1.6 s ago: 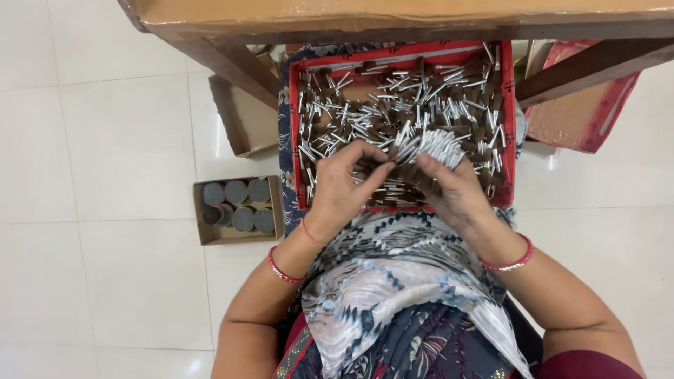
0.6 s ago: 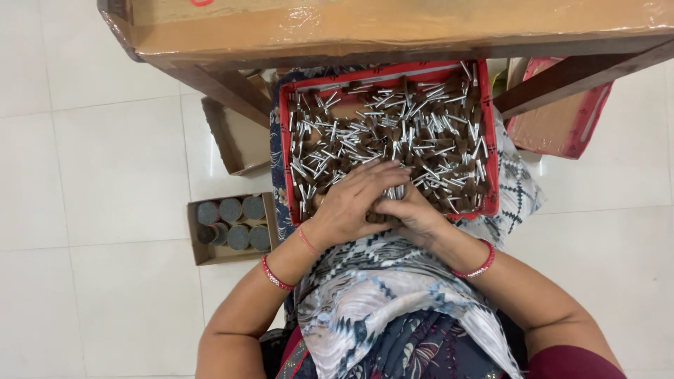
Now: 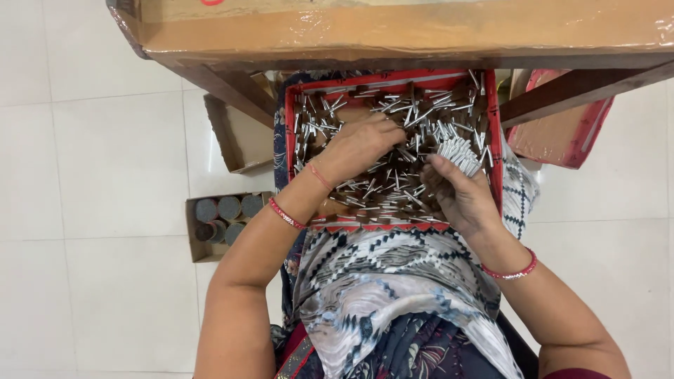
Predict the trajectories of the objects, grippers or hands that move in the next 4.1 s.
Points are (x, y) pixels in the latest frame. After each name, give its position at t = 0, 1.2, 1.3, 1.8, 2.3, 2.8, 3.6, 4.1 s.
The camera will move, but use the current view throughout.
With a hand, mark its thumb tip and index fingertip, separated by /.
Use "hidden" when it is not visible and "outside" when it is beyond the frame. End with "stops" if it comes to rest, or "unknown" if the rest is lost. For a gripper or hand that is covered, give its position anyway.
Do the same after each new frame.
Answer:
bundle of white-tipped brown sticks: (455, 159) (418, 168) (419, 168) (406, 174) (400, 198) (401, 216) (416, 174) (429, 169)
left hand: (390, 149)/(398, 141) (384, 179)/(382, 163) (376, 179)/(377, 165) (398, 226)/(385, 153) (395, 228)/(409, 171) (394, 242)/(402, 197) (375, 168)/(370, 160) (378, 161)/(375, 150)
right hand: (437, 162)/(439, 154) (407, 171)/(403, 163) (408, 172)/(404, 168) (393, 187)/(390, 168) (382, 210)/(374, 187) (391, 225)/(380, 207) (401, 178)/(398, 172) (411, 173)/(411, 164)

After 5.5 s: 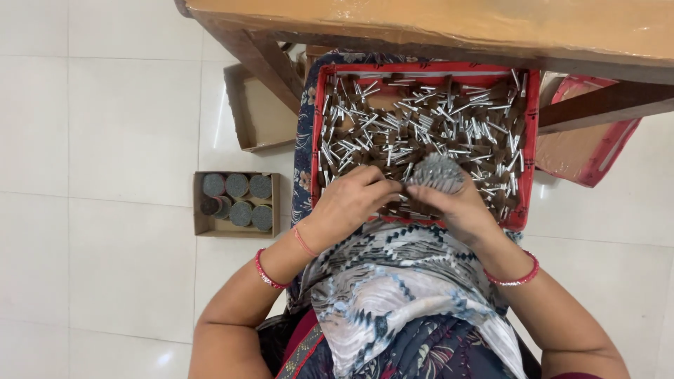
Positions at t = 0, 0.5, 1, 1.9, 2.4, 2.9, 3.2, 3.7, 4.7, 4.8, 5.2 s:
bundle of white-tipped brown sticks: (435, 177) (443, 169) (434, 167) (426, 177) (437, 167) (425, 173) (413, 197) (418, 185) (437, 169) (428, 169) (429, 167)
left hand: (393, 198)/(395, 186) (367, 168)/(372, 143) (399, 180)/(398, 167) (394, 188)/(422, 174) (389, 164)/(391, 154) (408, 210)/(404, 164) (407, 226)/(430, 175) (387, 183)/(386, 145) (360, 163)/(357, 154) (374, 170)/(371, 161) (397, 203)/(381, 192)
right hand: (419, 188)/(419, 169) (427, 176)/(427, 167) (413, 171)/(416, 158) (406, 199)/(403, 175) (418, 180)/(418, 163) (406, 184)/(403, 168) (393, 210)/(388, 185) (405, 199)/(399, 189) (418, 174)/(420, 164) (410, 174)/(412, 161) (411, 171)/(407, 162)

